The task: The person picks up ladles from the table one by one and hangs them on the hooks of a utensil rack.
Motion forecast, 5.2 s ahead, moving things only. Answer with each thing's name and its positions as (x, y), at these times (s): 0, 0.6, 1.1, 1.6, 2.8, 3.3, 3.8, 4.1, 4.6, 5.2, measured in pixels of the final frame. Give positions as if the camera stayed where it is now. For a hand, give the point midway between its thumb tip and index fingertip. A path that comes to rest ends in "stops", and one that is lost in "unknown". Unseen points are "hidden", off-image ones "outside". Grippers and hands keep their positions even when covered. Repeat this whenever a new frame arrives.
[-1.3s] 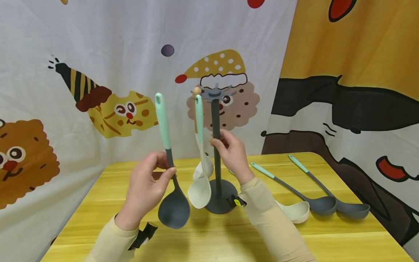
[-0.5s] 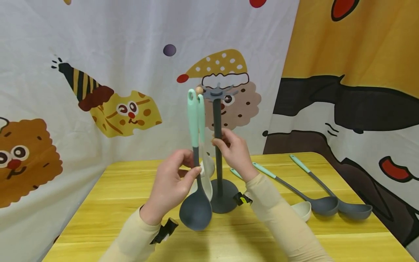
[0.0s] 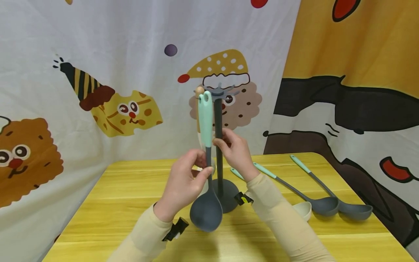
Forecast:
dark gray ladle with mint handle: (208, 162) (211, 162) (212, 160) (212, 159) (196, 147) stops
left hand: (212, 167) (213, 167) (215, 165) (215, 165) (190, 159) (178, 145) (174, 123) (173, 105) (185, 89) (196, 90)

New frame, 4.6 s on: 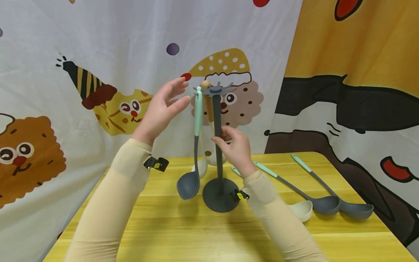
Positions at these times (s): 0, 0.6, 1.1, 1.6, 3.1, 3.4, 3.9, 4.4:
left hand: (187, 88) (198, 89) (202, 91) stops
right hand: (215, 136) (215, 135) (215, 136) (215, 136) (243, 164) (245, 169) (249, 176) (255, 180)

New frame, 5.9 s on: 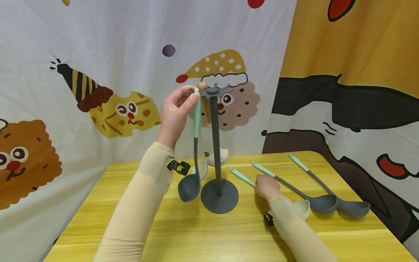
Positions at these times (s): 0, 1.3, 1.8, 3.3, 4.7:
white ladle with mint handle: (266, 193) (264, 183) (259, 177) (251, 149) (242, 131)
right hand: (259, 188) (256, 177) (256, 172) (251, 147) (242, 130)

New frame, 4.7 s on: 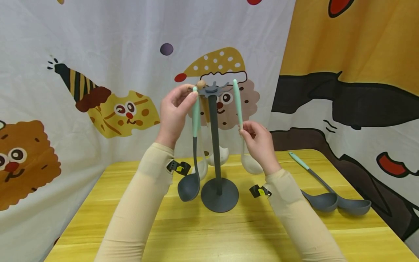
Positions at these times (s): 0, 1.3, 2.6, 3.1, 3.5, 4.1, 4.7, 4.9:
white ladle with mint handle: (242, 130) (230, 132) (226, 132) stops
right hand: (242, 129) (231, 133) (230, 135) (230, 137) (234, 143) (240, 152) (249, 161) (252, 163)

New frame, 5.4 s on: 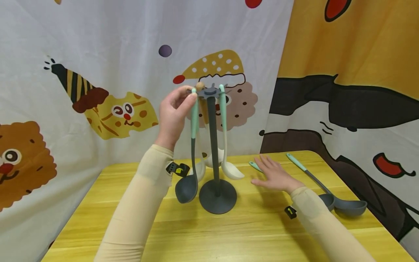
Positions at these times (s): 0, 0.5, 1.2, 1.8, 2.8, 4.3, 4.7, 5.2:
dark gray ladle with mint handle: (291, 188) (291, 188) (291, 188) (291, 188) (292, 188) (289, 184) (282, 178) (276, 171)
right hand: (255, 170) (259, 171) (270, 170) (276, 175) (281, 178) (276, 177) (272, 172) (270, 166)

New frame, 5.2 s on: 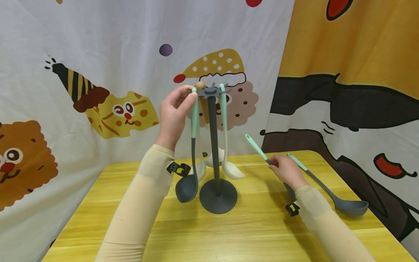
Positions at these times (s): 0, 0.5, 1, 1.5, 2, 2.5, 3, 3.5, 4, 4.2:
dark gray ladle with mint handle: (276, 171) (273, 168) (268, 164) (261, 161) (256, 158) (251, 154) (245, 147) (237, 143) (233, 145) (232, 145)
right hand: (271, 166) (269, 162) (268, 159) (261, 157) (256, 155) (252, 152) (245, 145) (237, 141) (233, 142) (231, 142)

